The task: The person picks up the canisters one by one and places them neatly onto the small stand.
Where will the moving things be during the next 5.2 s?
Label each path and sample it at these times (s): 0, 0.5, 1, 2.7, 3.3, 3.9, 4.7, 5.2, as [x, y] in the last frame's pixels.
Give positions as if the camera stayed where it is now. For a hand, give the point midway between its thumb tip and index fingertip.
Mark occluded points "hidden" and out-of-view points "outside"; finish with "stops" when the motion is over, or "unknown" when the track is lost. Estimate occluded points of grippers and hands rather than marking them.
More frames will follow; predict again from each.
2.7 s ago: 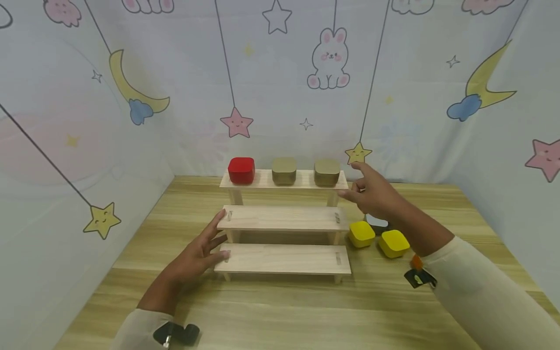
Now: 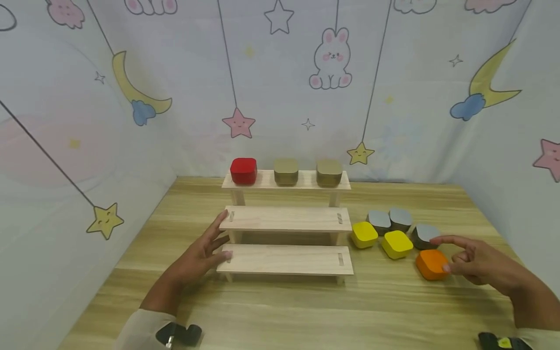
orange square canister: [432, 264] [432, 264] [433, 265] [438, 262] [437, 244] [411, 230] [358, 219] [322, 215]
right hand: [428, 252] [428, 259] [428, 261] [430, 261] [430, 243] [405, 230] [351, 221] [315, 218]

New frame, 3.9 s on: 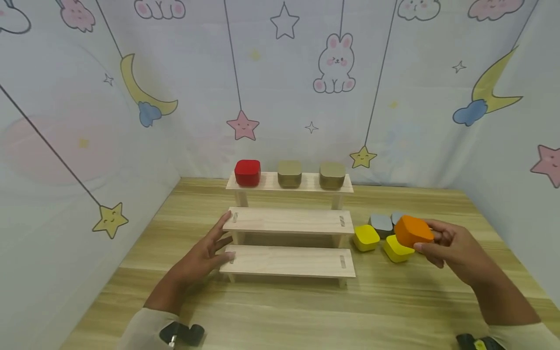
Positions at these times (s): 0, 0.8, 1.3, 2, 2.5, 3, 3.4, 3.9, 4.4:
orange square canister: [414, 232] [360, 220] [325, 216] [287, 210] [266, 210] [249, 210] stops
right hand: [408, 234] [353, 223] [317, 220] [279, 215] [258, 215] [244, 214] stops

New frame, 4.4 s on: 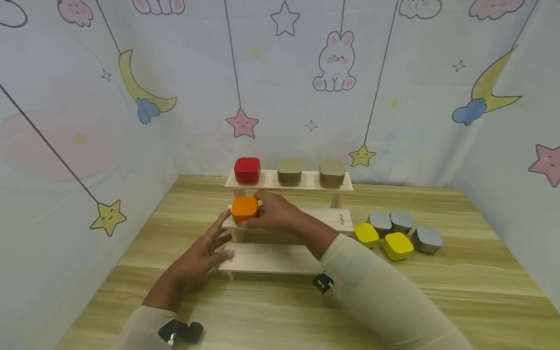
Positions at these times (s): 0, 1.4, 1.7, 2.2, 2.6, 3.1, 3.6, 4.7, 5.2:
right hand: [242, 215] [293, 229] [314, 233] [356, 230] [373, 230] [384, 233] [393, 235] [390, 241] [389, 243]

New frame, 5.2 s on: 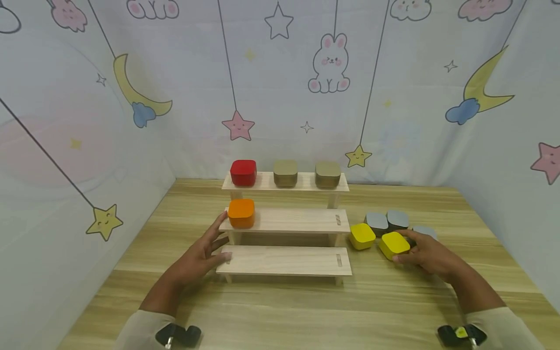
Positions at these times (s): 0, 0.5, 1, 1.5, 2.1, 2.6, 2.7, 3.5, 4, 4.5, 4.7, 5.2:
yellow square canister: [394, 245] [395, 245] [397, 244] [398, 237] [393, 227] [381, 220] [376, 216] [326, 212] [296, 212] [288, 213] stops
right hand: [386, 242] [388, 242] [389, 241] [391, 233] [387, 224] [372, 219] [366, 217] [315, 217] [289, 219] [282, 219] stops

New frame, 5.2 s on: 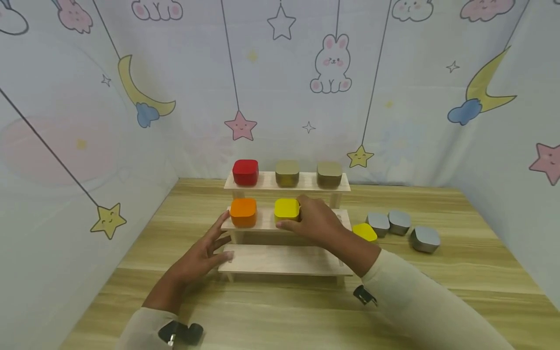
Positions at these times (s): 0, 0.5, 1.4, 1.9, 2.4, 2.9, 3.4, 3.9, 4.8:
right hand: [281, 218] [281, 219] [300, 220] [323, 225] [345, 229] [354, 231] [357, 229] stops

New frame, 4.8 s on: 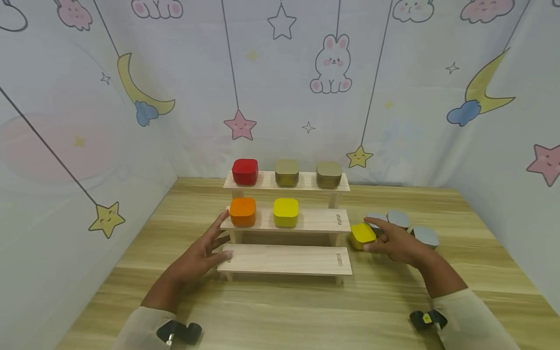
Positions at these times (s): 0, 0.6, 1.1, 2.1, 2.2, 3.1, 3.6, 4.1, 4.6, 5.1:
yellow square canister: [362, 236] [362, 236] [362, 235] [363, 230] [364, 228] [371, 213] [357, 211] [339, 213] [330, 211] [330, 212]
right hand: [357, 230] [355, 229] [355, 232] [356, 227] [357, 226] [364, 212] [351, 210] [332, 209] [323, 209] [323, 209]

